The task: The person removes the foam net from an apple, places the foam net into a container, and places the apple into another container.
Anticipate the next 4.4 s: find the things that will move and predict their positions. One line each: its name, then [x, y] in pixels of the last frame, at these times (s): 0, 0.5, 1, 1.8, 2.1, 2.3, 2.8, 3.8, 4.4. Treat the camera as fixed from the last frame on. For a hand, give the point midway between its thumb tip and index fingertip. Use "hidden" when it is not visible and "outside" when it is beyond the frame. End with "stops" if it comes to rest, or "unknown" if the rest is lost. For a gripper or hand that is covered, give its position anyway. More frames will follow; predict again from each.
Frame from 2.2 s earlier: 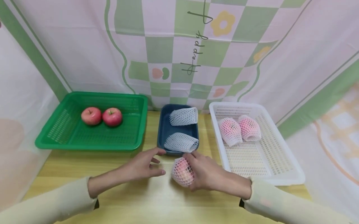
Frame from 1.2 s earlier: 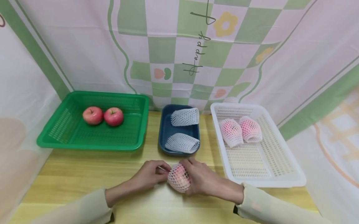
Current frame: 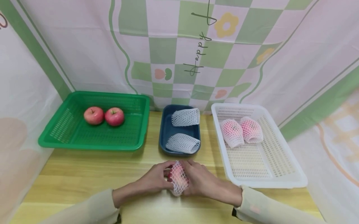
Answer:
red apple: [178, 178] [175, 177] [175, 177] [169, 174] [167, 174] [166, 174] [162, 167] [150, 139] [141, 123]
white foam net: [179, 179] [179, 178] [181, 177] [184, 174] [188, 171] [191, 166] [192, 148] [181, 125] [184, 125]
left hand: [185, 175] [185, 176] [183, 174] [181, 173] [178, 173] [177, 172] [171, 166] [158, 136] [149, 119]
right hand: [187, 177] [185, 176] [189, 173] [198, 173] [203, 170] [205, 165] [206, 149] [195, 125] [199, 120]

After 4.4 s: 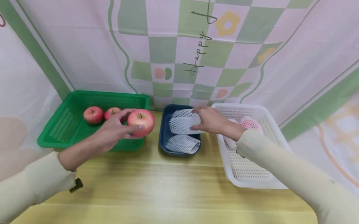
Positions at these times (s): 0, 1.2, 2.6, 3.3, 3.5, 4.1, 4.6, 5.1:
red apple: [141, 123] [131, 109] [133, 115] [134, 117] [133, 117] [132, 119] stops
red apple: [233, 131] [233, 131] [231, 129] [230, 129] [230, 129] [232, 127] [235, 122] [238, 120]
white foam net: [231, 142] [231, 142] [230, 131] [230, 131] [230, 131] [231, 127] [234, 123] [235, 121]
left hand: [148, 119] [138, 105] [140, 111] [140, 114] [139, 114] [140, 115] [140, 115] [139, 111]
right hand: [199, 120] [243, 124] [237, 130] [237, 131] [236, 131] [240, 130] [244, 125] [243, 123]

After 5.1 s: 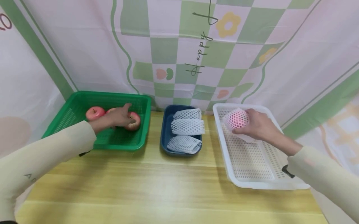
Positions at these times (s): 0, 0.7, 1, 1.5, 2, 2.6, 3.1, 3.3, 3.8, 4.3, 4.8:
red apple: [238, 120] [225, 125] [217, 131] [209, 139] [203, 149] [196, 164] [192, 173] [190, 176] [187, 179] [186, 180] [184, 178]
white foam net: [236, 121] [222, 125] [216, 131] [207, 139] [201, 149] [194, 164] [190, 173] [189, 176] [186, 179] [184, 180] [183, 178]
left hand: [140, 111] [146, 108] [152, 112] [161, 120] [169, 134] [174, 151] [178, 162] [179, 166] [182, 175] [185, 176] [188, 176]
right hand: [244, 123] [231, 127] [224, 131] [216, 140] [211, 148] [204, 164] [201, 173] [198, 175] [196, 178] [194, 179] [193, 177]

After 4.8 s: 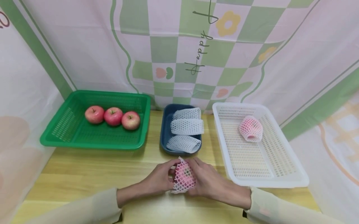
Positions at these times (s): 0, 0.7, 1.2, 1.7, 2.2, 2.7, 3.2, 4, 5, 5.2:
red apple: [184, 177] [181, 175] [176, 174] [173, 174] [167, 173] [151, 159] [131, 137] [102, 118] [89, 123] [88, 125]
white foam net: [183, 177] [182, 176] [184, 174] [189, 173] [194, 155] [194, 123] [186, 105] [174, 111] stops
left hand: [188, 175] [186, 173] [187, 174] [184, 175] [177, 173] [161, 158] [139, 136] [110, 114] [95, 119] [93, 121]
right hand: [193, 175] [190, 174] [197, 175] [205, 174] [209, 156] [212, 125] [204, 106] [189, 108] [186, 107] [192, 103]

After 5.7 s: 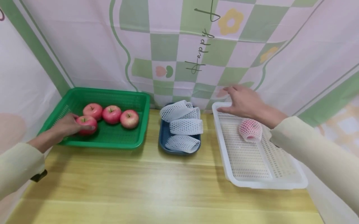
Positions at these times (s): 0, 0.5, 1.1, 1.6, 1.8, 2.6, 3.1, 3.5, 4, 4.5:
red apple: [250, 129] [250, 129] [250, 129] [250, 129] [250, 129] [250, 128] [249, 127] [247, 126] [248, 127] [251, 121]
white foam net: [250, 131] [250, 131] [250, 131] [250, 131] [250, 131] [250, 130] [248, 129] [247, 128] [247, 127] [250, 120]
left hand: [95, 127] [94, 129] [93, 130] [91, 122] [89, 119] [91, 112] [105, 114] [112, 114] [116, 116] [124, 118]
right hand: [228, 99] [257, 111] [269, 123] [269, 129] [267, 132] [259, 135] [254, 134] [253, 131] [254, 131] [258, 121]

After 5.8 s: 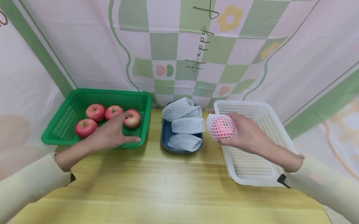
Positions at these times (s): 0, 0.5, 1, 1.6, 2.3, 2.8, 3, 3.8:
red apple: [223, 128] [212, 139] [201, 152] [191, 165] [186, 173] [185, 174] [184, 174] [181, 174]
white foam net: [221, 127] [210, 139] [199, 151] [189, 164] [183, 172] [182, 173] [181, 173] [179, 173]
left hand: [143, 126] [148, 132] [156, 139] [163, 152] [170, 164] [173, 169] [175, 168] [186, 175]
right hand: [228, 130] [218, 140] [209, 152] [199, 165] [194, 173] [192, 174] [192, 174] [188, 172]

